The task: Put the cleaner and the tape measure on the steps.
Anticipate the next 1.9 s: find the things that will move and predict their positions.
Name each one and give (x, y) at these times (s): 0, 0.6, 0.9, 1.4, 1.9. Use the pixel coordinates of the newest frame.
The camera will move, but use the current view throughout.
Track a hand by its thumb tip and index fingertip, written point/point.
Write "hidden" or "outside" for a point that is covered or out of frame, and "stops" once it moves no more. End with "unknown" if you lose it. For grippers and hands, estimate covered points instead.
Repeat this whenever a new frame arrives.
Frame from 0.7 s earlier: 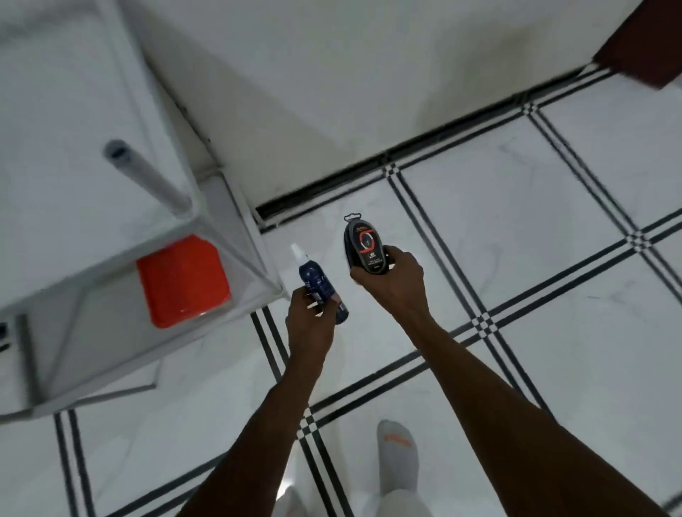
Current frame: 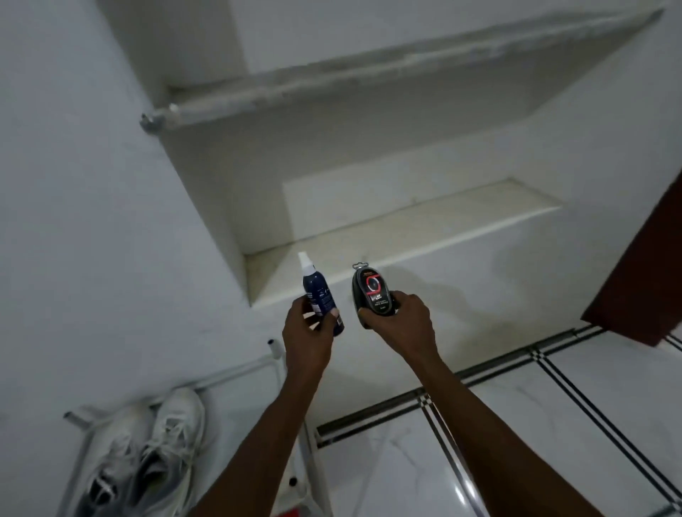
blue spray bottle with white nozzle: (320, 294) (264, 249) (264, 255) (264, 254) (248, 252)
black oval case with red label: (373, 290) (303, 240) (300, 246) (302, 249) (283, 245)
left hand: (333, 310)/(319, 297) (272, 264)/(262, 252) (276, 267)/(262, 256) (279, 269)/(263, 260) (232, 260)/(210, 245)
right hand: (361, 314)/(374, 312) (294, 255)/(310, 258) (289, 259)/(308, 262) (289, 258)/(317, 254) (265, 246)/(288, 218)

